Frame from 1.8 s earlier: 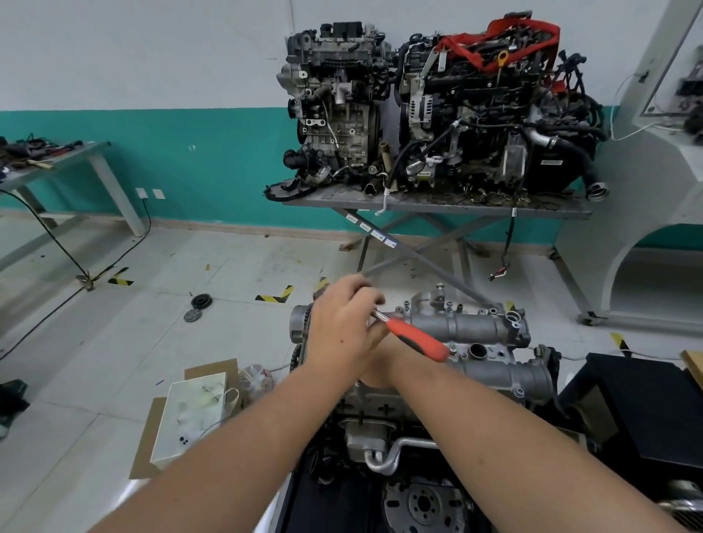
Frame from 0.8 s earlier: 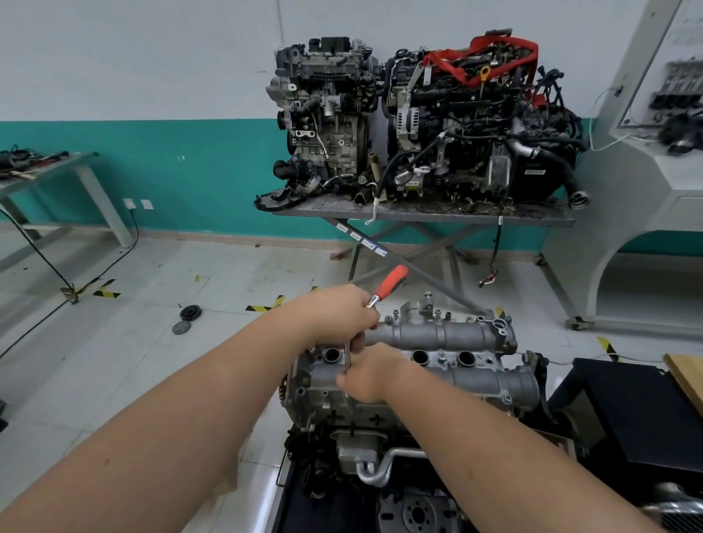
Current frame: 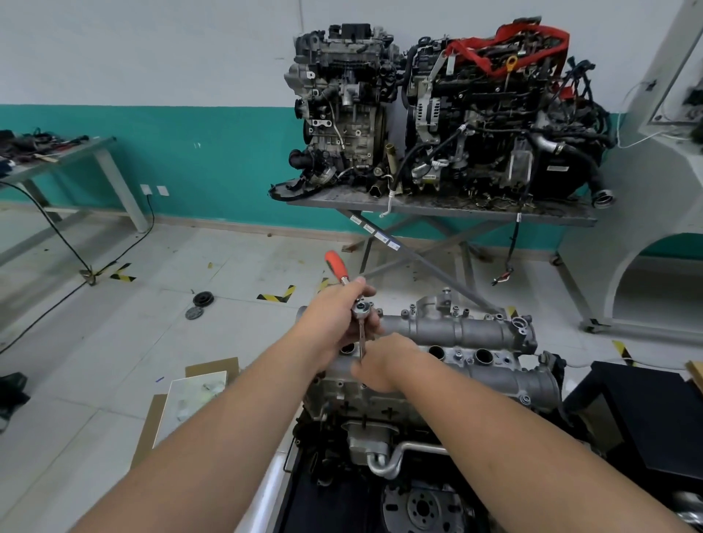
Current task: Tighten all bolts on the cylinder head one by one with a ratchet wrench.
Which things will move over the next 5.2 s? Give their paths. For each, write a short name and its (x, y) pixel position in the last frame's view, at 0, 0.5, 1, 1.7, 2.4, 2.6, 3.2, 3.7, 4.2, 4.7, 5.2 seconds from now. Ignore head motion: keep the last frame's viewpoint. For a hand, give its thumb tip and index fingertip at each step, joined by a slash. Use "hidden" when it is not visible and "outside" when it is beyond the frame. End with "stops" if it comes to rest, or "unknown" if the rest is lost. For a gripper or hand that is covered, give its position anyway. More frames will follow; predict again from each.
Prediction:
red-handled ratchet wrench with extension: (347, 282) (398, 309) (320, 304) (364, 284) (332, 287) (352, 284) (398, 308) (313, 298) (361, 282) (392, 331) (342, 282)
left hand: (361, 281)/(372, 295) (385, 307)/(370, 313) (348, 280)/(377, 284) (371, 303)/(372, 312) (343, 280)/(359, 290) (368, 283)/(380, 295) (389, 308)/(371, 309) (332, 285)/(363, 293) (370, 304)/(372, 320) (391, 317)/(371, 316) (359, 280)/(373, 295)
right hand: (357, 355)/(370, 363) (355, 350)/(370, 370) (362, 365)/(371, 364) (358, 360)/(365, 365) (357, 360)/(368, 379) (355, 358)/(361, 365) (359, 358)/(362, 363) (361, 362)/(368, 375) (363, 356)/(365, 357) (341, 341)/(340, 330) (357, 356)/(365, 365)

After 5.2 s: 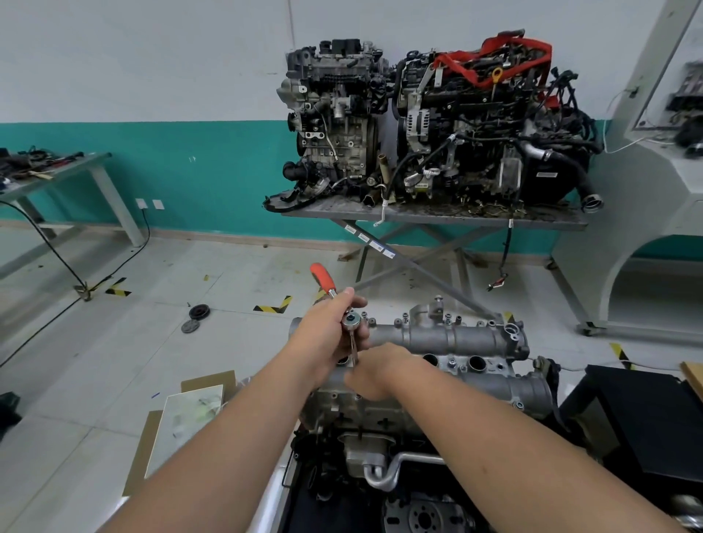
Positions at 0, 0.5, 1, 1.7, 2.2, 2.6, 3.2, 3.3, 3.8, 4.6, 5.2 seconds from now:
red-handled ratchet wrench with extension: (333, 293) (325, 299) (339, 298) (367, 277) (413, 240) (427, 220) (443, 219) (441, 223) (438, 225) (501, 227) (434, 243)
left hand: (349, 291)/(363, 306) (346, 309)/(364, 312) (354, 315)/(369, 318) (381, 292)/(384, 298) (432, 245)/(430, 264) (452, 221)/(464, 232) (475, 222)/(485, 228) (472, 226)/(481, 233) (467, 228)/(475, 235) (478, 226)/(482, 241) (443, 332)/(433, 297)
right hand: (349, 366)/(358, 376) (352, 368)/(362, 377) (348, 371)/(363, 383) (356, 367)/(367, 376) (421, 323)/(424, 332) (431, 293)/(443, 301) (455, 287)/(455, 298) (452, 291)/(454, 301) (447, 292)/(451, 303) (467, 220)/(459, 211) (444, 239)/(454, 241)

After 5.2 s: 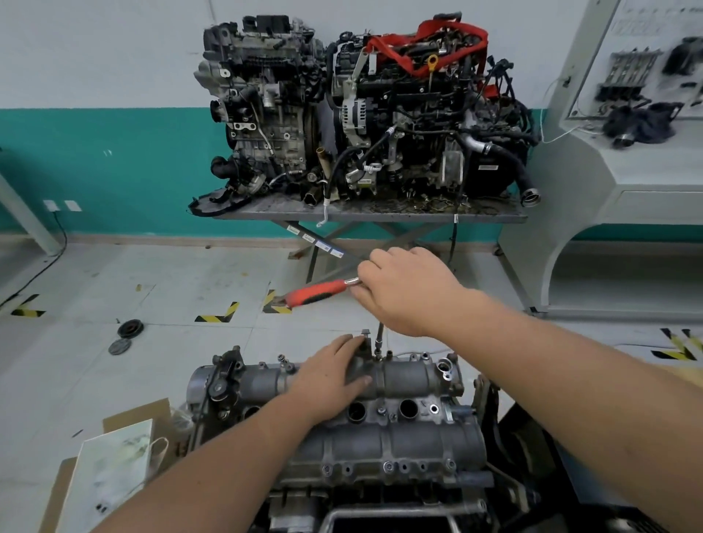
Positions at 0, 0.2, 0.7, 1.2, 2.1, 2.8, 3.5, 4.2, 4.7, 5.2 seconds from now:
red-handled ratchet wrench with extension: (345, 284) (352, 263) (399, 300) (345, 267) (341, 272) (402, 296) (380, 256) (342, 268) (429, 284) (347, 273)
left hand: (370, 375)/(360, 332) (374, 373)/(355, 331) (380, 347)/(370, 346) (385, 344)/(378, 356) (380, 339)/(382, 350) stops
right hand: (355, 281)/(370, 278) (356, 280)/(361, 295) (367, 266)/(355, 253) (350, 262)/(373, 273) (341, 273)/(361, 267) (364, 269)/(354, 255) (362, 265)/(356, 266) (347, 267)/(360, 267) (390, 257)/(386, 259) (346, 273)/(366, 271)

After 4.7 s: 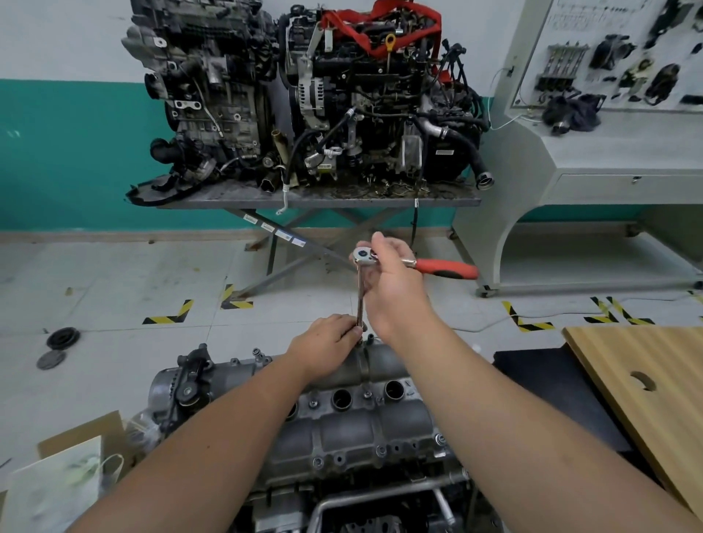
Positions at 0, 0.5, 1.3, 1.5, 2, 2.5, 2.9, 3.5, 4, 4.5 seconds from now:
red-handled ratchet wrench with extension: (411, 263) (325, 256) (319, 272) (326, 244) (411, 257) (327, 246) (365, 234) (323, 259) (408, 250) (326, 291)
right hand: (373, 235)/(370, 237) (329, 253)/(348, 252) (349, 267)/(340, 254) (335, 247)/(351, 241) (367, 230)/(367, 229) (334, 253)/(355, 250) (350, 242)/(345, 247) (341, 263)/(349, 253) (361, 241)/(361, 241) (360, 275)/(344, 267)

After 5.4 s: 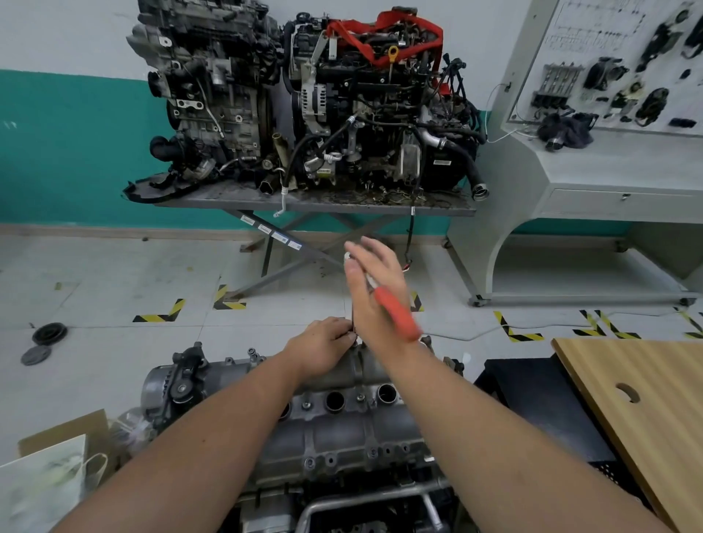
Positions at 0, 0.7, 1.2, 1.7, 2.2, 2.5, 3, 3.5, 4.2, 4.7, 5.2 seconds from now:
red-handled ratchet wrench with extension: (377, 291) (348, 242) (350, 300) (342, 246) (383, 294) (322, 266) (393, 249) (340, 288) (347, 245) (388, 286) (320, 262)
right hand: (350, 261)/(343, 245) (346, 250)/(339, 260) (340, 270)/(335, 260) (348, 255)/(345, 271) (358, 261)/(354, 246) (336, 276)/(352, 257) (353, 250)/(359, 251) (364, 273)/(345, 253) (343, 257)/(339, 264) (358, 253)/(350, 233) (325, 257)/(343, 269)

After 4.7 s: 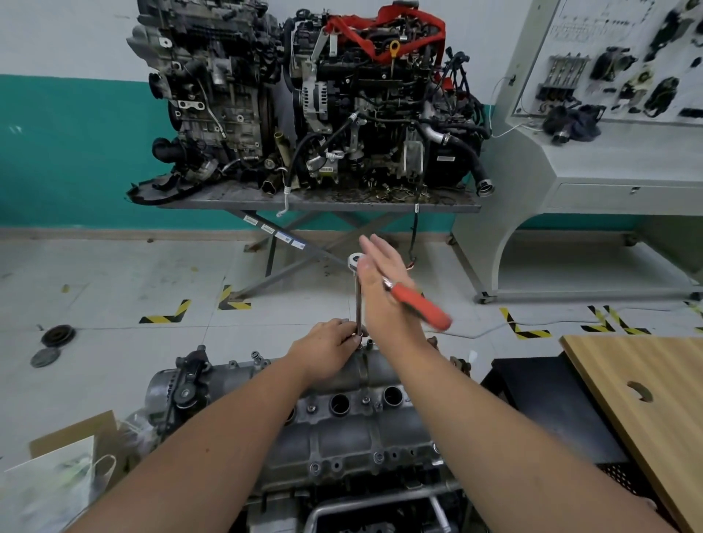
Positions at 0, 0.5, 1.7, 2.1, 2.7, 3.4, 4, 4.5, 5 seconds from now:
red-handled ratchet wrench with extension: (392, 287) (323, 263) (347, 304) (322, 269) (351, 244) (326, 257) (310, 290) (340, 242) (316, 298)
left hand: (357, 334)/(362, 338) (357, 334)/(363, 338) (357, 338)/(355, 324) (359, 336)/(367, 334) stops
right hand: (361, 255)/(353, 234) (328, 259)/(346, 270) (358, 278)/(343, 271) (326, 264)/(351, 279) (355, 251)/(345, 265) (328, 256)/(336, 277) (311, 283)/(327, 289) (340, 239)/(342, 264) (314, 293)/(329, 294)

